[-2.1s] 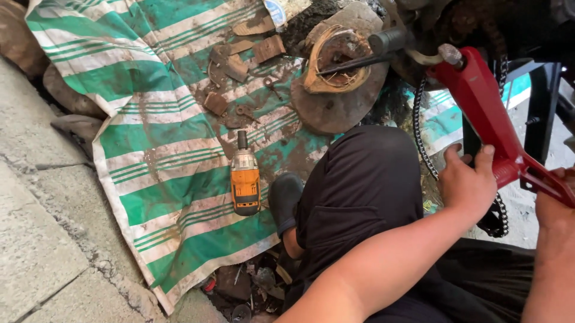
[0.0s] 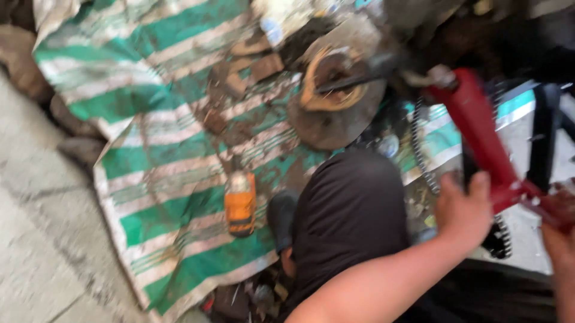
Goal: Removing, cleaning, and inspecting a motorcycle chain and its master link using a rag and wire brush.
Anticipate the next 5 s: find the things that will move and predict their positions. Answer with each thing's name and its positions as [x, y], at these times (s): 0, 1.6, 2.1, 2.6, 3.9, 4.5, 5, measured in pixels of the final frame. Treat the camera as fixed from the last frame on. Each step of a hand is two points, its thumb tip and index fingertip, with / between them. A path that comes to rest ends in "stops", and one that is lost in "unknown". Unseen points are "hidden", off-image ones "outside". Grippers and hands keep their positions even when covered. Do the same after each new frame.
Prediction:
red metal footrest bracket: [485, 144] [461, 211] [445, 188] [437, 167] [438, 135] [437, 126] [430, 128]
right hand: [560, 196]/[572, 180] [554, 252]/[543, 237] [493, 230]/[509, 218] [477, 215]/[490, 201] [459, 185]/[476, 179] [459, 177]/[477, 171] [459, 184]/[481, 184]

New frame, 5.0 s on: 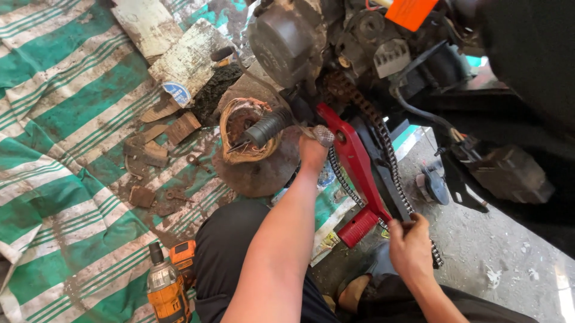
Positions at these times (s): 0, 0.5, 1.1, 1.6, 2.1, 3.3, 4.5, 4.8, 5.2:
red metal footrest bracket: [358, 170] [353, 166] [349, 163] [345, 158] [344, 156] [342, 158] [343, 166] [350, 171] [360, 172]
left hand: [325, 133]/[323, 135] [328, 131]/[327, 129] [329, 127]/[327, 130] [327, 123]/[323, 126] [323, 127]/[319, 129] [323, 126]/[318, 126] [328, 126]/[322, 123] [327, 126]/[321, 123] [329, 127]/[319, 118]
right hand: [392, 225]/[414, 218] [372, 239]/[385, 231] [360, 231]/[375, 225] [347, 224]/[364, 207] [349, 223]/[367, 203] [351, 222]/[366, 208] [374, 230]/[380, 233] [383, 242]/[399, 245] [385, 246]/[412, 252]

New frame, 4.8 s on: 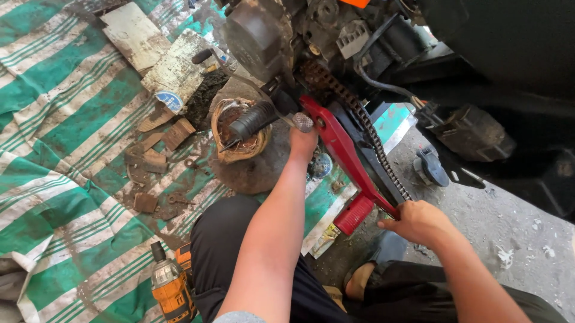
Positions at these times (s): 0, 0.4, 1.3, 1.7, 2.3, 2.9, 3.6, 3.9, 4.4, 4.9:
red metal footrest bracket: [346, 160] [355, 160] [356, 159] [356, 162] [363, 160] [367, 160] [360, 172] stops
left hand: [318, 119]/[313, 117] [319, 119]/[310, 112] [324, 119]/[306, 103] [321, 119]/[304, 103] [314, 126]/[307, 108] [310, 138]/[309, 129] [277, 156]/[276, 149] [244, 213]/[300, 211] outside/[60, 315] outside/[70, 292]
right hand: [383, 224]/[400, 226] [383, 227]/[412, 231] [373, 228]/[398, 232] [374, 223]/[407, 238] [388, 218]/[424, 241] [398, 213]/[419, 234] [469, 186]/[389, 206] [457, 193]/[381, 216] [477, 222]/[390, 233] [465, 215]/[386, 217]

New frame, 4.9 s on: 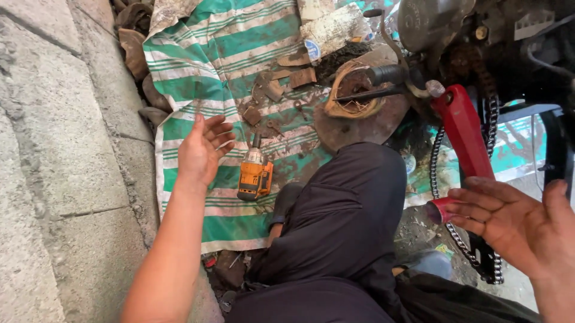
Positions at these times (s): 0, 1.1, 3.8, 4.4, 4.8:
dirty brown rag: hidden hidden [376, 135] [420, 150] [424, 186]
left hand: [197, 117]/[221, 118] [430, 151]/[442, 142] [349, 137]/[349, 134] [393, 104]/[379, 113] [439, 171]/[444, 149]
right hand: [558, 179]/[469, 181] [563, 216]/[495, 192] [422, 150]/[414, 159] [466, 153]/[438, 140] [437, 150]/[421, 154]

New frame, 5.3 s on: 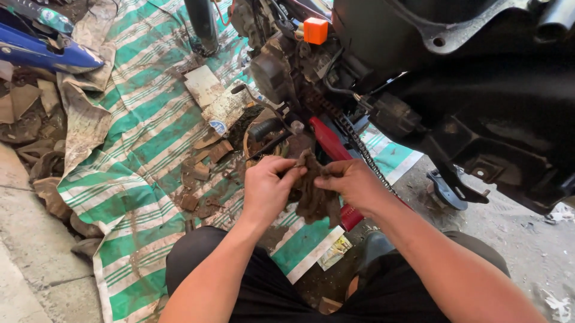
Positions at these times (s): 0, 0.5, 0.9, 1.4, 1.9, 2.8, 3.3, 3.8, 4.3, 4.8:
dirty brown rag: [314, 188] [313, 181] [322, 188] [287, 167] [291, 162] [305, 177] [303, 165] [304, 174] [315, 166] [313, 165]
left hand: [303, 170]/[298, 165] [291, 158]/[292, 157] [315, 187]/[319, 179] [271, 151]/[273, 148] [282, 157]/[285, 155] [300, 166]/[308, 158] [297, 159]/[300, 145] [294, 160]/[293, 139] [294, 155]/[294, 156] [305, 159]/[298, 156]
right hand: [310, 182]/[315, 182] [326, 189]/[322, 177] [318, 185]/[322, 177] [361, 139]/[324, 156] [351, 155]/[318, 149] [356, 167]/[318, 144] [332, 180]/[326, 136] [307, 180]/[317, 171] [329, 161]/[327, 143] [314, 173]/[323, 154]

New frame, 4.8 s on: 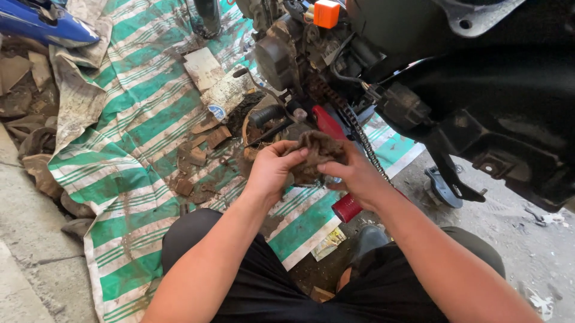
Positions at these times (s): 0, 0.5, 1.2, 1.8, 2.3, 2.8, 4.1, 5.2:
dirty brown rag: [316, 156] [317, 161] [323, 153] [317, 150] [310, 147] [308, 167] [316, 156] [374, 124]
left hand: [308, 150]/[301, 146] [316, 156]/[315, 159] [317, 158]/[316, 141] [320, 164]/[305, 136] [308, 164]/[303, 137] [311, 169]/[304, 148] [330, 176]/[319, 139] [371, 126]/[381, 121]
right hand: [317, 165]/[327, 145] [312, 167]/[319, 160] [329, 150]/[330, 150] [311, 160]/[319, 146] [313, 163]/[325, 139] [313, 161]/[310, 148] [332, 145]/[329, 138] [311, 190]/[296, 177]

